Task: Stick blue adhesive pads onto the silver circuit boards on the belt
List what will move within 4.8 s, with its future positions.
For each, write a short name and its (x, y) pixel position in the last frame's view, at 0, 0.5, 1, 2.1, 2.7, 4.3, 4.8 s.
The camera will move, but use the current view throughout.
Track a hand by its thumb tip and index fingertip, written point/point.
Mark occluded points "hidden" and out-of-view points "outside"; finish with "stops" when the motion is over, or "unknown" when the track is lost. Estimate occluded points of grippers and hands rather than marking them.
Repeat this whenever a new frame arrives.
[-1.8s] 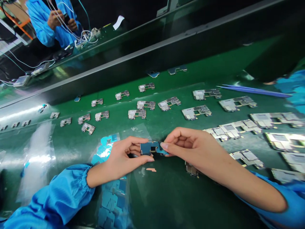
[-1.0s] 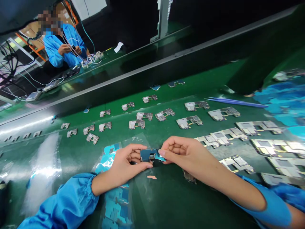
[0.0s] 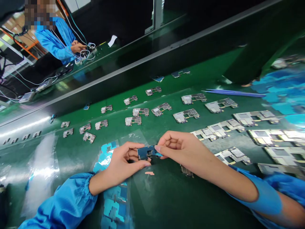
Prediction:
silver circuit board: (150, 152) (151, 151) (146, 152) (144, 152) (145, 152) (120, 93) (114, 111)
blue adhesive pad: (149, 151) (150, 150) (143, 152) (144, 151) (145, 151) hidden (113, 110)
empty clear plastic backing sheet: (145, 179) (145, 179) (145, 179) (145, 179) (145, 179) (145, 179) (127, 186)
left hand: (151, 166)/(144, 148) (149, 163)/(145, 145) (149, 166)/(145, 144) (150, 166)/(145, 147) (150, 165)/(145, 148) (123, 87)/(122, 90) outside
right hand: (155, 149)/(160, 151) (156, 148)/(161, 150) (154, 147)/(161, 151) (155, 147)/(160, 150) (153, 148)/(161, 151) (158, 138)/(157, 136) (147, 179)/(136, 165)

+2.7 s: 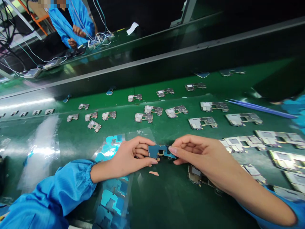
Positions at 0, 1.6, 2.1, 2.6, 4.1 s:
silver circuit board: (161, 152) (138, 84) (132, 101) stops
blue adhesive pad: (160, 151) hidden (132, 100) stops
empty clear plastic backing sheet: (152, 177) (152, 177) (134, 182) outside (13, 180)
clear sheet of blue adhesive pads: (113, 186) (113, 186) (113, 186) (113, 186) (118, 195)
left hand: (158, 165)/(154, 147) (141, 78)/(139, 82) outside outside (111, 225)/(110, 179)
right hand: (168, 148)/(172, 153) (174, 139)/(170, 137) (152, 178)/(142, 162) outside/(100, 222) (122, 197)/(122, 168)

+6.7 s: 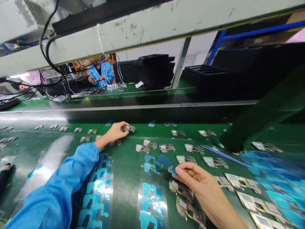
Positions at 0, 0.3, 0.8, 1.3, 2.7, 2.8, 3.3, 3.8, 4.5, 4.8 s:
silver circuit board: (130, 128) (161, 180) (161, 184) (160, 182) (162, 176) (162, 175) (150, 128) (165, 132) stops
blue adhesive pad: (167, 163) (162, 169) (157, 172) (158, 172) (163, 170) (162, 170) (150, 128) (165, 132) stops
silver circuit board: (142, 149) (142, 149) (142, 149) (142, 149) (142, 149) (142, 149) (142, 149) (142, 149) (145, 150) (152, 161)
blue adhesive pad: hidden hidden hidden hidden hidden hidden hidden (153, 183) (166, 164) (168, 164)
clear sheet of blue adhesive pads: (152, 196) (152, 196) (152, 196) (152, 196) (152, 196) (152, 196) (152, 196) (155, 202) stops
left hand: (130, 135)/(131, 130) (157, 188)/(156, 169) (157, 191)/(158, 175) (158, 191)/(158, 175) (157, 189)/(156, 176) (157, 186)/(155, 174) (147, 129)/(146, 132) (154, 192)/(156, 174) (140, 154)/(141, 146) (147, 167)/(146, 155)
right hand: (178, 168)/(178, 171) (174, 173)/(177, 179) (166, 179)/(170, 186) (166, 180)/(169, 187) (168, 178)/(174, 184) (167, 179)/(170, 177) (164, 174)/(165, 164) (159, 189)/(152, 171) (175, 172)/(178, 171) (177, 170)/(178, 170)

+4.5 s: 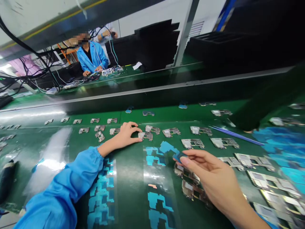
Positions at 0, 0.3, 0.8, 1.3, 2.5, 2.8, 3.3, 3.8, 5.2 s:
silver circuit board: (145, 136) (154, 146) (162, 163) (163, 162) (167, 159) (163, 161) (130, 110) (130, 114) (130, 114)
blue adhesive pad: (171, 151) (173, 148) (158, 152) (161, 152) (168, 153) (166, 160) (130, 110) (130, 113) (130, 113)
silver circuit board: (95, 120) (95, 120) (95, 120) (95, 120) (95, 120) (95, 120) (95, 120) (95, 120) (153, 168)
blue adhesive pad: hidden hidden hidden hidden hidden hidden (152, 188) (159, 175) (168, 159)
left hand: (141, 140)/(141, 132) (149, 154)/(147, 141) (159, 173)/(160, 158) (159, 174)/(160, 158) (159, 171)/(159, 159) (161, 158)/(155, 165) (132, 108)/(128, 109) (156, 181)/(151, 178) (157, 168)/(152, 155)
right hand: (180, 157)/(183, 155) (183, 155)/(183, 154) (171, 166)/(177, 171) (172, 164)/(177, 171) (164, 165)/(167, 166) (164, 163)/(163, 158) (158, 190)/(150, 177) (162, 178)/(156, 173) (178, 160)/(179, 161)

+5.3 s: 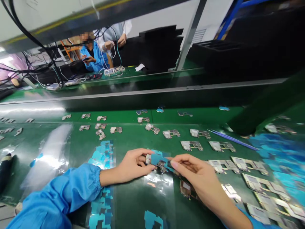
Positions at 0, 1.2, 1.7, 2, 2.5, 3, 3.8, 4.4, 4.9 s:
right hand: (171, 162)/(173, 165) (166, 162)/(169, 166) (167, 162)/(169, 166) (168, 162)/(168, 166) (167, 161)/(168, 165) (168, 162)/(170, 166) (166, 164)/(168, 166) (167, 166)/(169, 170) (166, 164)/(168, 169)

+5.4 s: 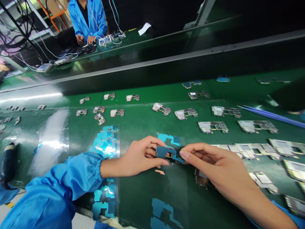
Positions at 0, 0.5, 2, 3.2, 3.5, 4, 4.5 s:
silver circuit board: (169, 153) (169, 153) (168, 154) (143, 84) stops
blue adhesive pad: (170, 153) (170, 153) (169, 154) (143, 83) stops
silver circuit board: (110, 96) (110, 96) (110, 96) (110, 96) (110, 96) (110, 96) (152, 106)
blue adhesive pad: hidden hidden hidden (164, 166) (161, 164) (180, 153) (189, 143)
clear sheet of blue adhesive pads: (169, 181) (169, 181) (169, 181) (163, 185) (160, 183) (165, 182) (165, 182)
left hand: (171, 167)/(164, 148) (171, 165)/(162, 148) (170, 151)/(163, 152) (158, 161)/(148, 161) (158, 166)/(152, 170) (137, 104)/(134, 100) (145, 115)/(138, 106)
right hand: (179, 153)/(180, 155) (180, 153)/(181, 156) (170, 157)/(170, 148) (168, 170)/(169, 161) (179, 170)/(172, 169) (203, 165)/(194, 161) (207, 151)/(197, 147)

